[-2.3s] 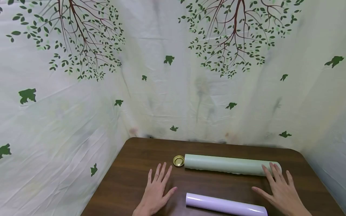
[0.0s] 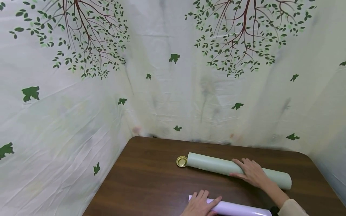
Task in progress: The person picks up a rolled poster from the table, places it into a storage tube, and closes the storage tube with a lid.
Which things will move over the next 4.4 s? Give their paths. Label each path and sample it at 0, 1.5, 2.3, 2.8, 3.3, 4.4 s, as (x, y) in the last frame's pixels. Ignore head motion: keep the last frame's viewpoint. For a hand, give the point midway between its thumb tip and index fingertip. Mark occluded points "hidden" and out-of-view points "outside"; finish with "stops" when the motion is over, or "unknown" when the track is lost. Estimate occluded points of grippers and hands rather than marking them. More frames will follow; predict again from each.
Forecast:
lavender rolled poster: (230, 209) (165, 174) (178, 178) (181, 183) (179, 185) (175, 186)
pale green storage tube: (238, 170) (271, 194) (262, 196) (255, 198) (251, 199) (257, 203)
left hand: (215, 204) (152, 174) (160, 176) (169, 180) (175, 182) (154, 175)
right hand: (226, 167) (260, 189) (250, 192) (242, 195) (238, 196) (242, 200)

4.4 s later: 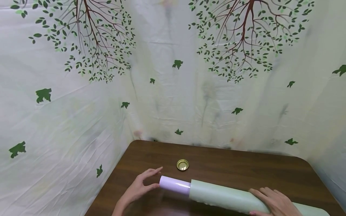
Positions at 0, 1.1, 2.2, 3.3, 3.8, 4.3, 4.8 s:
pale green storage tube: (257, 203) (257, 201) (253, 200) (251, 200) (251, 200) (256, 200) (260, 202)
left hand: (157, 176) (162, 181) (169, 181) (181, 184) (182, 185) (175, 165) (183, 161)
right hand: (243, 201) (244, 199) (237, 196) (235, 197) (236, 196) (240, 197) (247, 197)

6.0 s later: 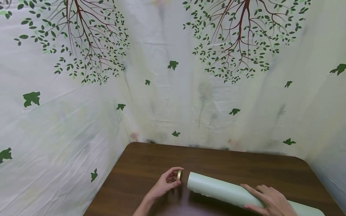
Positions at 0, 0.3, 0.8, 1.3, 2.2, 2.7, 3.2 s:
pale green storage tube: (253, 199) (249, 198) (246, 197) (247, 198) (243, 203) (234, 202) (227, 200)
left hand: (177, 174) (180, 178) (179, 178) (179, 180) (176, 185) (176, 189) (171, 189)
right hand: (237, 194) (233, 193) (229, 193) (229, 193) (228, 199) (221, 198) (214, 196)

